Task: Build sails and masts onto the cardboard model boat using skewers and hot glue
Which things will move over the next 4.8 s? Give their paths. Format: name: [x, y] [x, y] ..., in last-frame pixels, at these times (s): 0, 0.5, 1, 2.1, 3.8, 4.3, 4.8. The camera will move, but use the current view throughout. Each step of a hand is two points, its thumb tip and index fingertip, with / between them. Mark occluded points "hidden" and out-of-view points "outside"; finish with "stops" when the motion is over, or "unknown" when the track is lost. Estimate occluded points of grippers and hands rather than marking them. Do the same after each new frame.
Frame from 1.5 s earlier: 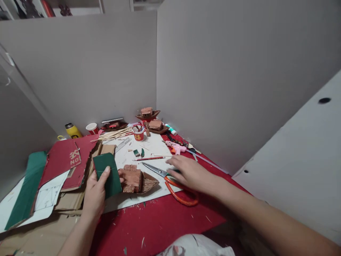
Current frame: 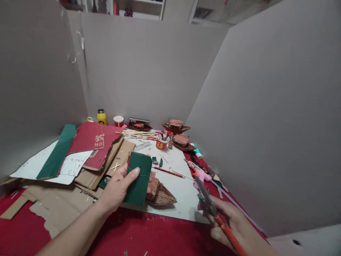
scissors with green and orange handles: [210, 205] [183, 193] [180, 194] [179, 203] [187, 177] [192, 178] [191, 177]
green cardboard rectangle: [138, 178] [143, 182] [144, 184] [147, 197] [72, 148] [70, 146] [70, 146]
left hand: [142, 169]/[143, 169] [144, 175]/[148, 179] [146, 179]/[149, 184] [151, 191]/[154, 197] [80, 141]/[74, 133] [141, 158]/[140, 155] [139, 160]/[139, 158]
right hand: [205, 226]/[197, 208] [179, 207]/[184, 198] [177, 209]/[188, 202] [172, 220]/[188, 214] [182, 191]/[191, 193] [186, 189]/[198, 193] [185, 186]/[196, 190]

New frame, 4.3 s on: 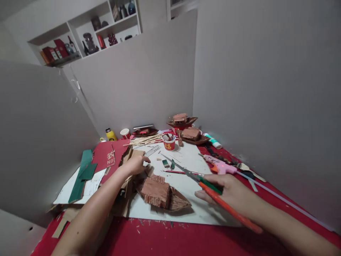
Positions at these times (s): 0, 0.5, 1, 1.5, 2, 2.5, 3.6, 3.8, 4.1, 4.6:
scissors with green and orange handles: [198, 180] [200, 178] [199, 177] [201, 174] [199, 179] [192, 187] [193, 191] stops
small brown cardboard piece with green backing: [150, 171] [150, 171] [152, 172] [152, 143] [154, 147] [166, 166] [166, 175] [166, 174] [166, 175] [165, 171]
left hand: [150, 166]/[150, 163] [150, 169]/[150, 166] [153, 172]/[153, 169] [151, 148]/[145, 147] [152, 152]/[146, 153] [168, 172]/[158, 172] [165, 176]/[160, 178] [164, 177]/[159, 178] [164, 176]/[159, 178] [167, 174]/[160, 175]
right hand: [192, 193]/[210, 196] [194, 190]/[210, 192] [194, 187]/[211, 190] [196, 185]/[209, 187] [195, 193]/[203, 188] [192, 205]/[204, 194] [192, 208]/[199, 197] [191, 208]/[199, 197] [190, 209]/[198, 197] [189, 205]/[207, 202]

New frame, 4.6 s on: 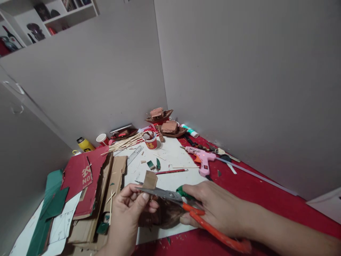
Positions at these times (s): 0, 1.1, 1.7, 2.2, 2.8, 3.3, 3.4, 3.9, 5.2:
scissors with green and orange handles: [181, 200] [184, 180] [185, 177] [187, 175] [191, 192] [184, 210] [183, 210] [182, 210] [184, 214]
small brown cardboard piece with green backing: [150, 181] [144, 182] [145, 181] [134, 160] [141, 202] [135, 212] [133, 211] [138, 212] [137, 213]
left hand: [151, 192]/[144, 193] [120, 172]/[121, 169] [143, 184]/[147, 179] [135, 158]/[133, 156] [139, 202]/[131, 196] [144, 219]/[134, 207] [143, 219]/[130, 205] [146, 218]/[131, 211] [147, 222]/[140, 220]
right hand: [182, 219]/[199, 209] [181, 192]/[199, 191] [181, 190]/[197, 189] [182, 186]/[197, 186] [190, 213]/[195, 199] [185, 238]/[196, 215] [184, 241]/[194, 215] [183, 240]/[194, 215] [185, 242]/[201, 220]

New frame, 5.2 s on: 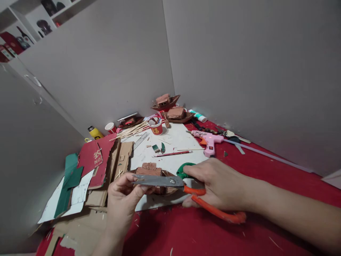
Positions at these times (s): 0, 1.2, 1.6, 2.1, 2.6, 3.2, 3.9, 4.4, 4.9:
scissors with green and orange handles: [183, 183] [191, 181] [184, 180] [185, 183] [186, 185] [191, 179] [182, 160] stops
small brown cardboard piece with green backing: [140, 178] [134, 180] [141, 180] [141, 183] [138, 185] [140, 189] [144, 181] [165, 193] [175, 196]
left hand: [147, 184]/[142, 183] [129, 178]/[125, 176] [140, 185]/[132, 182] [141, 185]/[134, 180] [139, 187]/[133, 182] [137, 188]/[132, 183] [141, 179]/[138, 176] [161, 198]/[158, 191] [169, 205]/[163, 185]
right hand: [182, 204]/[198, 188] [186, 204]/[191, 179] [185, 200]/[192, 182] [185, 203]/[199, 187] [183, 201]/[200, 187] [185, 193]/[203, 183] [190, 164]/[196, 162] [182, 195]/[178, 190] [187, 197]/[182, 200]

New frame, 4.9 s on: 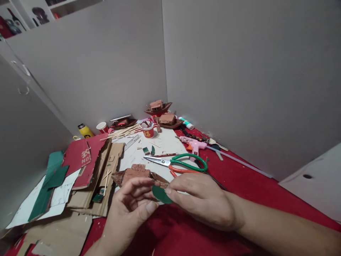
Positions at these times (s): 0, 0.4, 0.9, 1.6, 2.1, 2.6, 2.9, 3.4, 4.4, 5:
left hand: [155, 203]/[151, 184] [152, 200]/[148, 186] [159, 202]/[151, 183] [163, 203]/[158, 185] [162, 202]/[162, 187] [162, 202]/[162, 187] [163, 203]/[163, 188] [162, 204]/[163, 190] [161, 198]/[159, 183] [162, 198]/[166, 189]
right hand: [173, 195]/[168, 199] [170, 197]/[164, 200] [170, 196]/[163, 196] [168, 200]/[166, 202] [168, 200]/[169, 205] [165, 198]/[168, 200] [167, 199]/[169, 202] [167, 198]/[170, 201] [168, 194]/[171, 198] [166, 199]/[168, 207]

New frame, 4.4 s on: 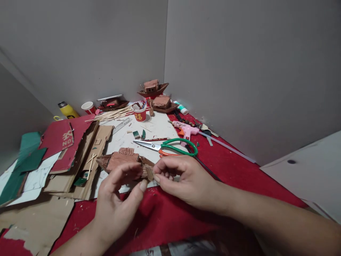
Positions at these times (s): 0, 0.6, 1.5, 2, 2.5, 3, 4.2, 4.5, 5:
small brown cardboard piece with green backing: [149, 174] [146, 179] [148, 182] [147, 181] [146, 181] [144, 186] [108, 160] [77, 172] [95, 159]
left hand: [146, 184]/[145, 168] [148, 184]/[152, 174] [144, 185]/[149, 173] [142, 184]/[147, 175] [138, 185]/[142, 182] [137, 183]/[141, 174] [113, 165]/[110, 159] [73, 179]/[77, 172] [90, 163]/[95, 161]
right hand: [155, 179]/[157, 184] [152, 184]/[153, 192] [153, 182]/[156, 192] [152, 185]/[150, 191] [152, 189]/[156, 194] [152, 191]/[155, 203] [162, 137]/[163, 138] [148, 126]/[150, 123] [142, 133]/[143, 128]

